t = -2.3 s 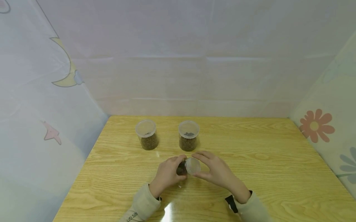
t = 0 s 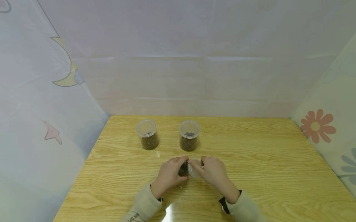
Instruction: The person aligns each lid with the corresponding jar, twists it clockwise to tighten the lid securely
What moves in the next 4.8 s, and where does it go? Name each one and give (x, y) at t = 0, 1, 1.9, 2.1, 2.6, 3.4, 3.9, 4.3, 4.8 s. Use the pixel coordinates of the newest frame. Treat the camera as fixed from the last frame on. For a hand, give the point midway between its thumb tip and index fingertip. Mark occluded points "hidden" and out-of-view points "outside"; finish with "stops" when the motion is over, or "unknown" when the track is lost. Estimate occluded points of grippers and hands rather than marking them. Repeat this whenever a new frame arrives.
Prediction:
right hand: (200, 168) (201, 164) (195, 167) (196, 166) (198, 166) (195, 168) (193, 166) stops

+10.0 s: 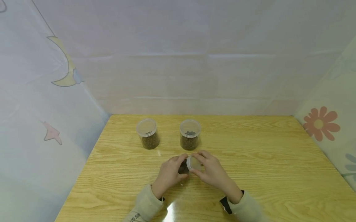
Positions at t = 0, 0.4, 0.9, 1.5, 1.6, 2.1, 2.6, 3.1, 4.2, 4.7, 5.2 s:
small clear jar with dark contents: (184, 166) (184, 167) (185, 166) (185, 166) (186, 166) (186, 165) (189, 164) (191, 163) (205, 154) (212, 150) (218, 147)
small clear plastic lid: (194, 164) (195, 165) (195, 165) (195, 164) (196, 164) (194, 163) (192, 160) (192, 158) (207, 150) (214, 147) (220, 143)
left hand: (192, 167) (192, 168) (192, 167) (192, 167) (192, 167) (192, 167) (194, 166) (197, 165) (212, 155) (218, 153) (223, 149)
right hand: (194, 163) (194, 168) (194, 168) (195, 166) (194, 166) (197, 165) (211, 164) (222, 166) (233, 171) (236, 172) (237, 172)

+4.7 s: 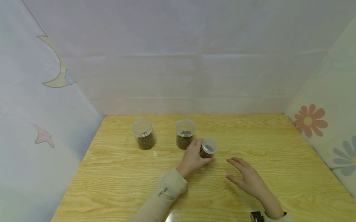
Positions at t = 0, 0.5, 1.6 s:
small clear jar with dark contents: (208, 149) (214, 146) (216, 135)
small clear plastic lid: (210, 146) (215, 142) (217, 132)
left hand: (214, 152) (218, 147) (221, 136)

